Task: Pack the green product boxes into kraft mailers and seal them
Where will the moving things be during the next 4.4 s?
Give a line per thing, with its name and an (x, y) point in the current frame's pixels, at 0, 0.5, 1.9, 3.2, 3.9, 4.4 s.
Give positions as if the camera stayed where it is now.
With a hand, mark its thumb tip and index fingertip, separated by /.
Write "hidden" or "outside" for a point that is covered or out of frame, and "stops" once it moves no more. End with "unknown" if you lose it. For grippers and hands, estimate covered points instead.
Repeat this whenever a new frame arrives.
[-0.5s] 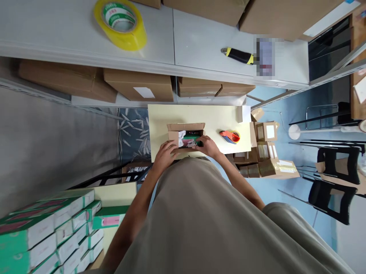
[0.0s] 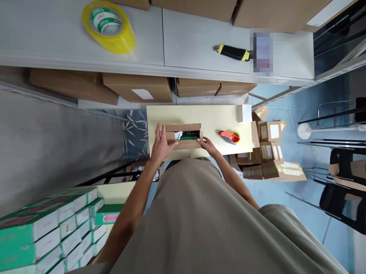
orange and blue tape dispenser: (230, 137) (230, 137) (230, 137) (192, 137) (191, 139) (186, 138)
left hand: (177, 142)/(166, 124) (174, 157)/(175, 157) (172, 141)/(171, 141) (173, 138)/(176, 138) (179, 136)/(181, 137) (175, 136)/(176, 137)
right hand: (197, 138)/(198, 137) (199, 141)/(197, 139) (205, 138)/(204, 136) (192, 145)/(199, 140) (190, 145)/(198, 141) (184, 145)/(195, 141)

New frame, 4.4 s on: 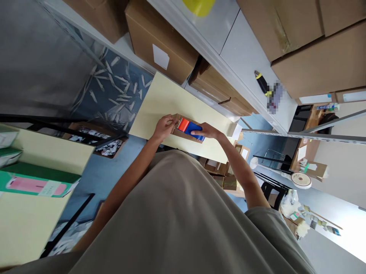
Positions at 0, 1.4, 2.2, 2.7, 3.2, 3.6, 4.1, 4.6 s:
small kraft mailer box: (181, 128) (183, 129) (189, 130) (191, 130) (192, 130) (194, 131) (192, 130) (191, 129)
orange and blue tape dispenser: (191, 129) (197, 132) (207, 137) (217, 142) (214, 139) stops
left hand: (177, 121)/(176, 122) (168, 122)/(166, 119) (186, 138)/(179, 117) unknown
right hand: (189, 134)/(197, 135) (191, 137)/(202, 138) (200, 140)/(205, 141) (212, 144)/(217, 145) unknown

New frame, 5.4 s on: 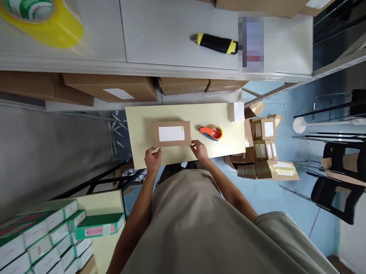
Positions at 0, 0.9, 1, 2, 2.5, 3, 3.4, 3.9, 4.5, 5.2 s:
small kraft mailer box: (172, 134) (170, 132) (170, 132) (170, 132) (170, 132) (170, 132) (170, 132) (170, 132) (170, 132) (170, 126)
orange and blue tape dispenser: (211, 133) (211, 131) (211, 130) (207, 175) (206, 177) (205, 171) (212, 161) (208, 143) (206, 145) (196, 152)
left hand: (160, 149)/(156, 148) (178, 146)/(173, 146) (183, 150)/(179, 149) (202, 179)/(201, 175) (200, 182)/(201, 178) (194, 170)/(194, 170) (181, 162)/(180, 162) (177, 146)/(176, 146) (170, 143)/(163, 141) (180, 139)/(169, 132)
right hand: (192, 146)/(190, 144) (209, 136)/(210, 133) (210, 136)/(210, 133) (209, 181)/(209, 175) (208, 185)/(208, 178) (207, 178)/(208, 170) (213, 168)/(217, 162) (206, 149)/(211, 145) (204, 151)/(207, 146) (193, 157)/(196, 155)

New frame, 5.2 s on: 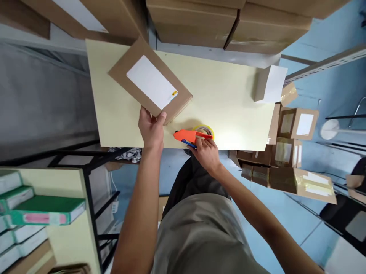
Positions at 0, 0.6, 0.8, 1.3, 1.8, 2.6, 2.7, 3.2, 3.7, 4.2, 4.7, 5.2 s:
small kraft mailer box: (152, 82) (153, 83) (153, 82) (160, 112) (160, 108) (146, 106) (139, 99) (145, 95) (144, 93) (144, 99) (146, 98) (140, 98)
orange and blue tape dispenser: (193, 137) (221, 106) (210, 96) (171, 137) (204, 148) (199, 111) (184, 125) (204, 137) (204, 102) (200, 107) (221, 89) hidden
left hand: (167, 109)/(152, 95) (169, 106)/(155, 94) (168, 107)/(155, 94) (137, 97)/(142, 101) (139, 91)/(144, 101) (159, 94)/(159, 80) (173, 97)/(169, 82) (181, 108)/(179, 99) (187, 113)/(180, 103) (184, 112)/(179, 108) (185, 111)/(183, 106) unknown
right hand: (187, 145)/(193, 142) (217, 115)/(221, 113) (206, 104)/(210, 99) (179, 141)/(174, 140) (207, 154)/(205, 152) (200, 117)/(200, 118) (191, 128)/(187, 127) (206, 141)/(204, 136) (198, 106)/(204, 104) (192, 108)/(198, 113) (210, 90)/(219, 96) unknown

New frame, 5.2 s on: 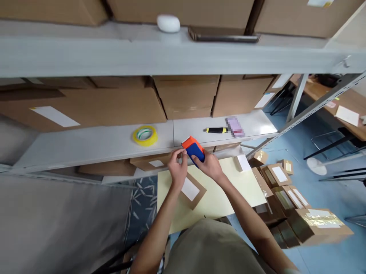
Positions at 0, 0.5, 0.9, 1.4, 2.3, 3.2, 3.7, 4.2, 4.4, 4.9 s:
small kraft mailer box: (190, 190) (190, 190) (190, 190) (188, 190) (189, 191) (213, 191) (214, 193) (215, 186) (213, 186) (212, 184)
orange and blue tape dispenser: (194, 149) (181, 131) stops
left hand: (184, 152)/(185, 152) (176, 153)/(177, 150) (180, 176)/(181, 175) (205, 205)/(201, 191) unknown
right hand: (194, 157)/(199, 159) (184, 140)/(184, 133) (187, 144)/(187, 132) (212, 195)/(209, 191) (210, 187)/(205, 194) (224, 187)/(225, 187) (223, 193)/(224, 191) (228, 198)/(229, 187) (228, 196)/(226, 184) (245, 170)/(241, 163)

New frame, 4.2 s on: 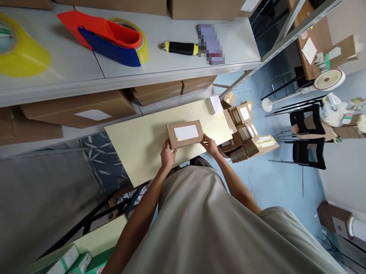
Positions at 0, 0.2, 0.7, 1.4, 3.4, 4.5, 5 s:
white label sheet: hidden hidden hidden hidden (212, 97) (221, 99) (197, 125)
left hand: (176, 149)/(171, 138) (176, 149)/(170, 140) (194, 127)/(180, 119) (211, 121)/(205, 114) (217, 111)/(209, 106) unknown
right hand: (200, 142)/(200, 132) (199, 141)/(197, 131) (216, 114)/(212, 107) (215, 109)/(211, 110) (214, 80)/(210, 82) (219, 96)/(213, 98) (197, 143)/(193, 145)

